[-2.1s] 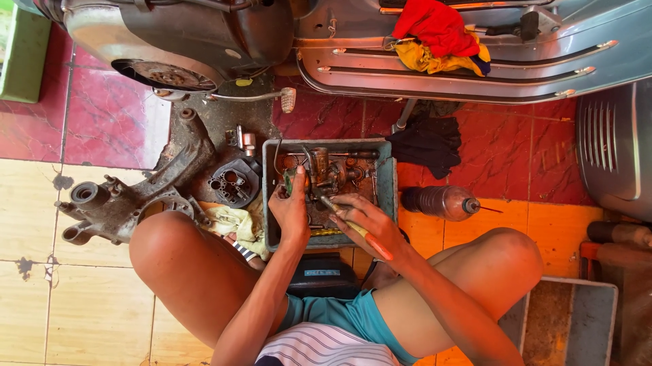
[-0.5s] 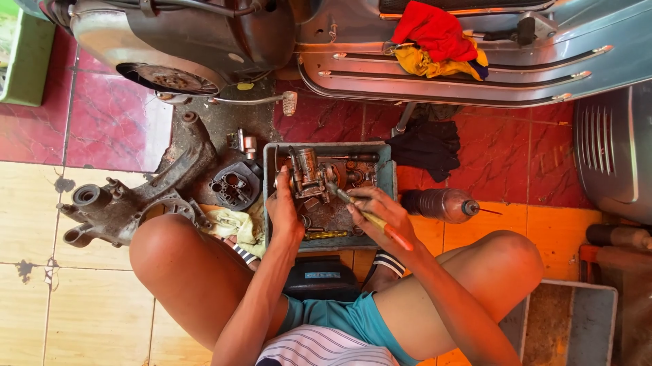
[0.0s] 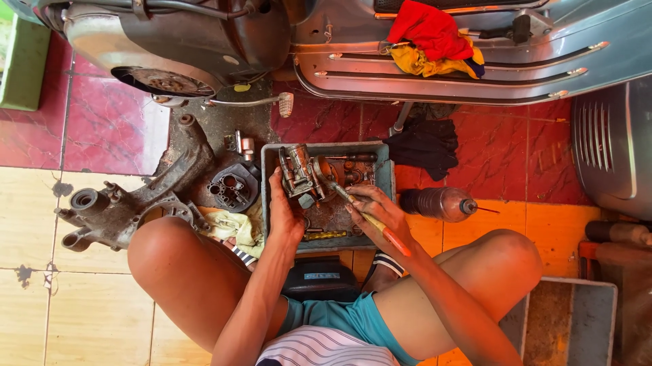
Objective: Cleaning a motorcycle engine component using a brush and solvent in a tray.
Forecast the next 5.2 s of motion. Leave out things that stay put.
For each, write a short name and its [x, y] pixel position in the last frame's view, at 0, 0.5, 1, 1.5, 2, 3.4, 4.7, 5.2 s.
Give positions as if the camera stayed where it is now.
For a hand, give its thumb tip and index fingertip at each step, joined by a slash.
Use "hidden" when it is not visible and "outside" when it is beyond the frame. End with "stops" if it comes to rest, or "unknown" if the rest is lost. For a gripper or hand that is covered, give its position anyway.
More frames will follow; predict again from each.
metal carburetor with green ring: [304, 175] [311, 178] [321, 188] [321, 191] [318, 190] [314, 186] stops
paintbrush with orange-tipped handle: [371, 219] [393, 191] [388, 206] [381, 211] [370, 220] [374, 210] [390, 202] [372, 221]
left hand: [277, 155]/[280, 165] [286, 164]/[289, 167] [308, 170]/[286, 182] [323, 179]/[309, 189] [322, 181]/[309, 193] [319, 187]/[300, 183] [301, 175]/[295, 187] [296, 168]/[286, 183]
right hand: [349, 205]/[351, 204] [369, 184]/[383, 192] [358, 195]/[370, 199] [360, 201]/[365, 198] [349, 209]/[351, 207] [348, 198]/[360, 205] [362, 197]/[371, 196] [351, 210]/[353, 209]

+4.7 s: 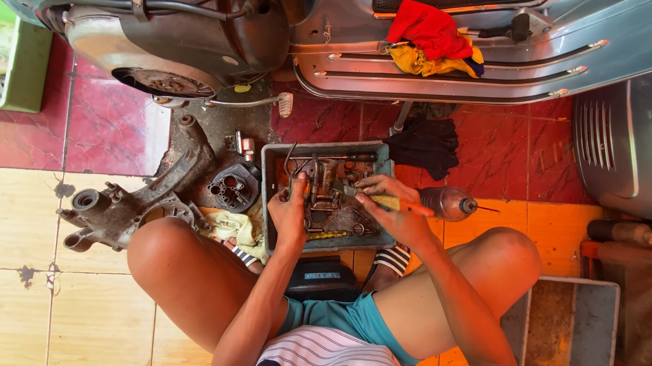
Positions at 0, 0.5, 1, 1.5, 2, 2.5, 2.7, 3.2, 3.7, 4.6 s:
metal carburetor with green ring: [319, 186] [315, 183] [313, 179] [312, 180] [312, 178] [318, 188] [316, 188] [318, 192] [319, 188] [329, 197]
paintbrush with orange-tipped handle: [387, 201] [369, 220] [357, 231] [341, 236] [347, 233] [373, 208] [360, 227] [375, 208] [388, 201] [392, 176]
left hand: [298, 174]/[293, 187] [294, 168]/[284, 183] [294, 170]/[275, 183] [298, 174]/[275, 190] [293, 173]/[275, 188] [317, 180]/[290, 185] [314, 179]/[289, 184] [317, 185]/[300, 188] [300, 177]/[288, 186] [315, 182]/[311, 195]
right hand: [359, 196]/[368, 195] [349, 209]/[351, 209] [337, 217]/[335, 213] [327, 224]/[324, 221] [330, 221]/[331, 220] [351, 193]/[355, 193] [339, 214]/[342, 214] [349, 198]/[356, 200] [359, 188]/[373, 195] [374, 172]/[382, 175]

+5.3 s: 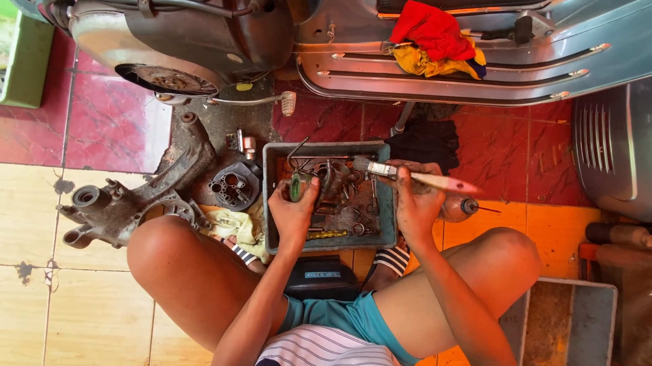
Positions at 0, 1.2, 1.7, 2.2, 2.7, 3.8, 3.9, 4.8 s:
metal carburetor with green ring: [317, 185] [330, 199] [328, 196] [330, 198] [325, 195] [322, 190] stops
paintbrush with orange-tipped handle: [416, 177] [391, 197] [384, 204] [392, 198] [404, 193] [375, 218] [381, 213] [370, 218]
left hand: [314, 179]/[304, 186] [354, 207]/[324, 195] [351, 203]/[319, 192] [353, 205]/[322, 194] [350, 199]/[315, 190] [318, 176]/[294, 188] [320, 178]/[294, 189] [310, 173]/[284, 187]
right hand: [405, 168]/[411, 172] [364, 187]/[373, 187] [359, 195]/[364, 191] [360, 190]/[367, 187] [377, 186]/[385, 188] [348, 206]/[351, 204] [356, 200]/[358, 197] [349, 212]/[351, 210]

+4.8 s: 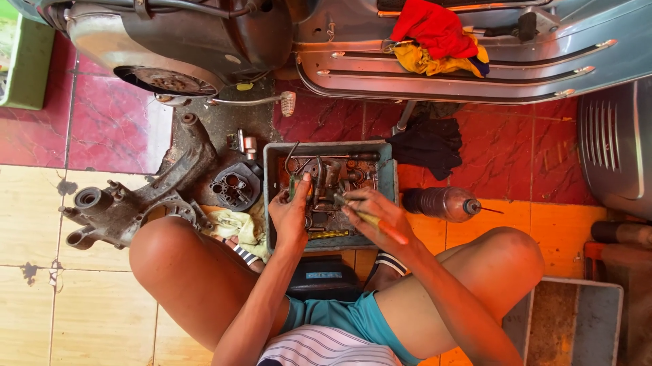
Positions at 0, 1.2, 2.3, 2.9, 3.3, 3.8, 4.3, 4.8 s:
paintbrush with orange-tipped handle: [370, 218] [380, 204] [374, 213] [370, 214] [373, 211] [371, 198] [371, 212] [365, 226]
right hand: [348, 211]/[351, 209] [356, 193]/[358, 189] [355, 201]/[351, 199] [358, 202]/[349, 199] [358, 199]/[351, 196] [356, 188]/[353, 186] [349, 201]/[346, 201] [351, 204]/[345, 203]

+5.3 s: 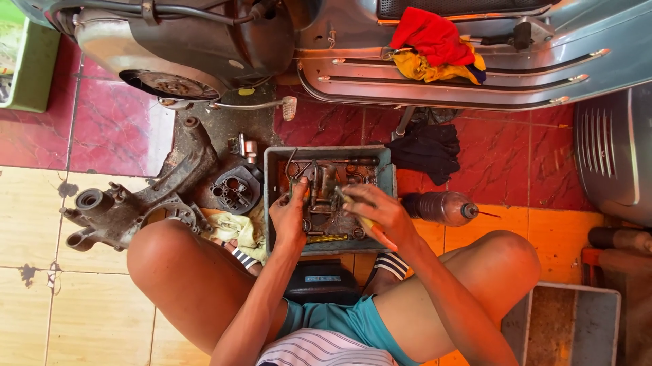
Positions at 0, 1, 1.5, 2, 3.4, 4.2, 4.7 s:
metal carburetor with green ring: [320, 189] [312, 188] [311, 206] [319, 219] stops
paintbrush with orange-tipped handle: [365, 219] [380, 183] [367, 192] [347, 196] stops
plastic solvent bottle with nozzle: [440, 207] [440, 207] [440, 207] [440, 207] [440, 207] [460, 200] [465, 193]
left hand: [303, 179]/[285, 193] [288, 177]/[291, 190] [289, 192]/[286, 205] [301, 211]/[296, 220] [308, 218]/[300, 219] [457, 219]/[481, 199] [465, 212]/[499, 200]
right hand: [354, 207]/[347, 207] [352, 181]/[356, 178] [354, 194]/[366, 193] [333, 229]/[338, 215] [327, 230]/[339, 211] [442, 220]/[433, 214] [439, 208]/[452, 207]

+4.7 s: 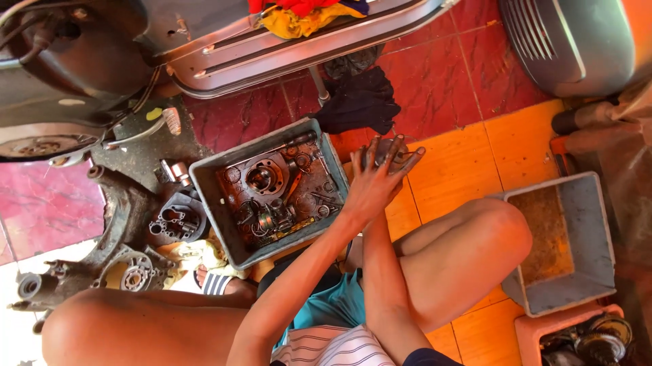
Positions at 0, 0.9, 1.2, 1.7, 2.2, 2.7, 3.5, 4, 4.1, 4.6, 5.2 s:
metal carburetor with green ring: [270, 218] [270, 218] [270, 218] [270, 218] [270, 218] [270, 218] [277, 209] [281, 204] [281, 203] [288, 205] [284, 209]
plastic solvent bottle with nozzle: [385, 158] [388, 164] [388, 166] [371, 158] [359, 157] stops
left hand: [401, 173]/[424, 153] [313, 201]/[281, 182] [310, 210]/[282, 194] [298, 211]/[291, 208] [299, 212]/[297, 206] [299, 210]/[298, 206] [302, 202]/[285, 198] [298, 202]/[287, 201] [300, 205]/[288, 204] [305, 214]/[289, 201] [307, 210]/[285, 198]
right hand: [387, 170]/[403, 164] [404, 156]/[396, 151] [396, 158]/[394, 155] [358, 153]/[374, 149] [348, 156]/[365, 148] [349, 158]/[365, 147] [344, 163]/[360, 149] [341, 162]/[361, 147] [343, 161]/[362, 147] [340, 165]/[358, 150] [345, 160]/[363, 148]

